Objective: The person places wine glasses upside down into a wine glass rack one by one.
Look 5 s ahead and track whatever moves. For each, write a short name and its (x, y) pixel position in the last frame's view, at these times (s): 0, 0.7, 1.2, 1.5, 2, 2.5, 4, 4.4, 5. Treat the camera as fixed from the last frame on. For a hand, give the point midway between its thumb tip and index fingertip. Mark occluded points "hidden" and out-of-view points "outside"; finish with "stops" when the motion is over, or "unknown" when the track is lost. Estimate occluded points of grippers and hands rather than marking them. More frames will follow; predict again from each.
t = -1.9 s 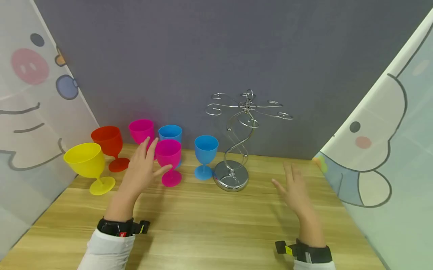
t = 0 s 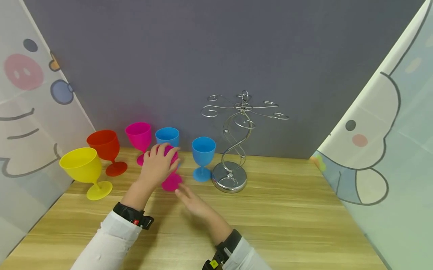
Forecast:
pink plastic wine glass: (170, 164) (178, 167) (192, 171) (200, 171) (209, 171) (217, 169) (251, 147) (248, 144) (240, 143)
left hand: (175, 156) (165, 158) (174, 167) (181, 170) (188, 173) (195, 173) (94, 134) (73, 134) (73, 145)
right hand: (174, 190) (183, 179) (195, 170) (203, 168) (209, 168) (216, 167) (249, 146) (248, 140) (239, 139)

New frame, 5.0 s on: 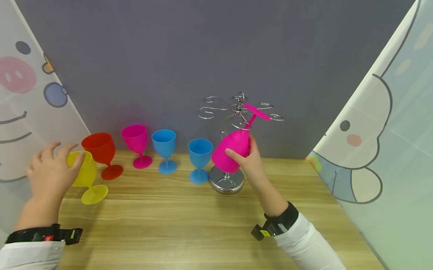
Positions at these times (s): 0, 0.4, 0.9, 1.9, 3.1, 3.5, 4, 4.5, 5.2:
pink plastic wine glass: (236, 145) (229, 147) (225, 150) (236, 155) stops
left hand: (68, 149) (74, 153) (78, 155) (84, 154) (81, 156) stops
right hand: (236, 140) (229, 142) (226, 146) (235, 155) (238, 156) (239, 156) (247, 153) (272, 145) (278, 95)

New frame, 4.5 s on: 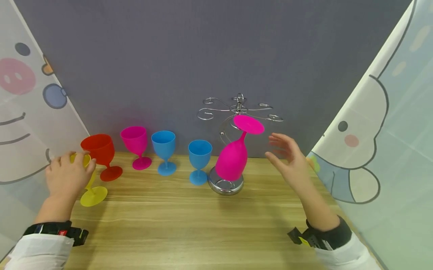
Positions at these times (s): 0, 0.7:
right hand: (272, 145) (277, 96)

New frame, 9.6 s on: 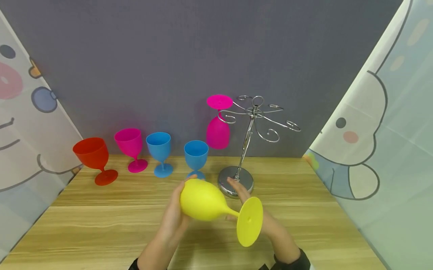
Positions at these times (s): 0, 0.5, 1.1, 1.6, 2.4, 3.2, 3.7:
yellow plastic wine glass: (213, 205) (219, 208) (222, 210) (221, 208) (222, 206) (219, 201) (216, 185)
left hand: (187, 181) (200, 190) (212, 202) (215, 205) (216, 207) (216, 201) (212, 187)

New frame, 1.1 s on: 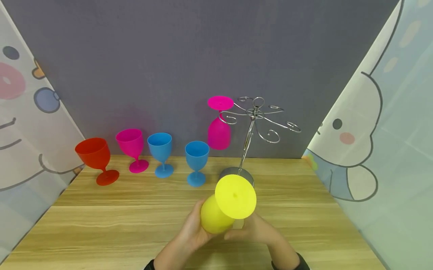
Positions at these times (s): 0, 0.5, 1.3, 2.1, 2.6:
yellow plastic wine glass: (223, 210) (221, 208) (222, 206) (219, 201) (216, 186)
left hand: (213, 202) (216, 205) (217, 208) (216, 201) (213, 187)
right hand: (222, 222) (222, 218) (222, 212) (220, 205) (215, 192)

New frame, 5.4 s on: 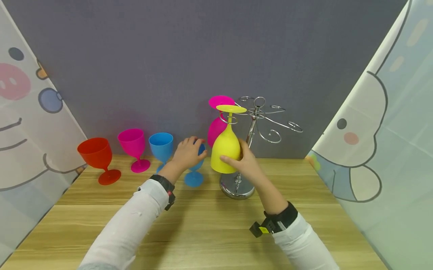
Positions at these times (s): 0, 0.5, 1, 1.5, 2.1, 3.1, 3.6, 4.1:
right hand: (227, 148) (227, 150) (230, 152) (229, 152) (229, 152) (238, 158) (234, 170) (249, 138)

